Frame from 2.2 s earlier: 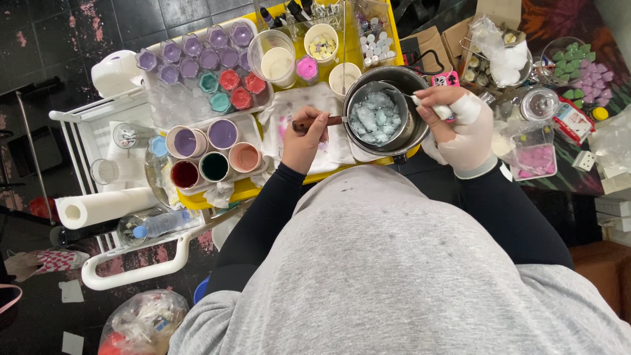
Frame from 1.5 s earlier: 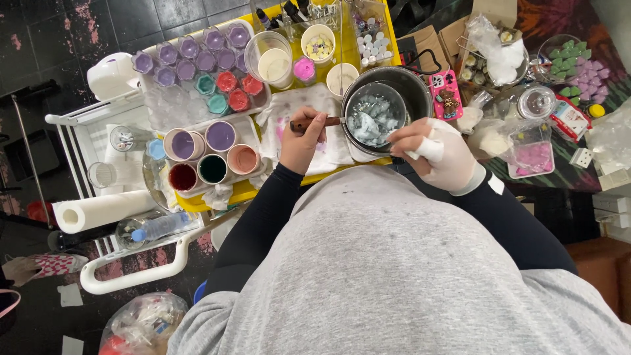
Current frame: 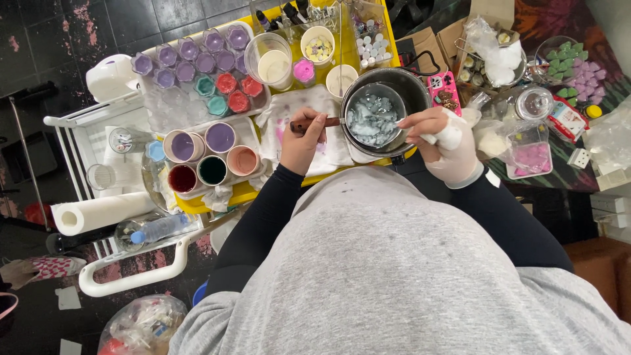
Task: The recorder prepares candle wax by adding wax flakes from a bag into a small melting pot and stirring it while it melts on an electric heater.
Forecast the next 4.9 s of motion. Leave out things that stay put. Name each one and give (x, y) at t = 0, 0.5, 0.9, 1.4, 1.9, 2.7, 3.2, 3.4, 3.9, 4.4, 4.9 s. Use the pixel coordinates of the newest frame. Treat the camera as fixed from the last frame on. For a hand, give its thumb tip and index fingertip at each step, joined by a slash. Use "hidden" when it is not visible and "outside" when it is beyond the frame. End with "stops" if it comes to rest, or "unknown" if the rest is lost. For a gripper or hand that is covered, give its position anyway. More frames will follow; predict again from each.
metal stirring spoon with white handle: (398, 123) (396, 118) (399, 118) (410, 117) (404, 115) (396, 124) (386, 129) (387, 129) (400, 120) (407, 119) (402, 124)
right hand: (411, 133)/(416, 132) (406, 129)/(413, 128) (408, 129)/(414, 129) (418, 105)/(424, 100) (412, 120)/(418, 117) (403, 132)/(410, 129) (398, 137)/(397, 136) (396, 137)/(395, 136) (406, 126)/(413, 124) (414, 127)/(424, 125) (409, 135)/(412, 134)

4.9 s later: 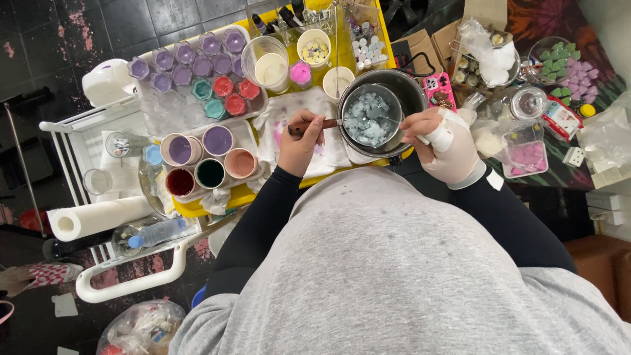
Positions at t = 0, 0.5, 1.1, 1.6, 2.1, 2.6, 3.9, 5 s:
metal stirring spoon with white handle: (400, 124) (401, 121) (400, 125) (397, 123) (397, 109) (405, 122) (388, 133) (369, 130)
right hand: (408, 135)/(411, 134) (411, 134)/(414, 136) (407, 136)/(416, 137) (405, 134)/(411, 135) (400, 124)/(406, 125) (421, 104)/(427, 101) (386, 136)/(393, 129) (377, 143)/(375, 139)

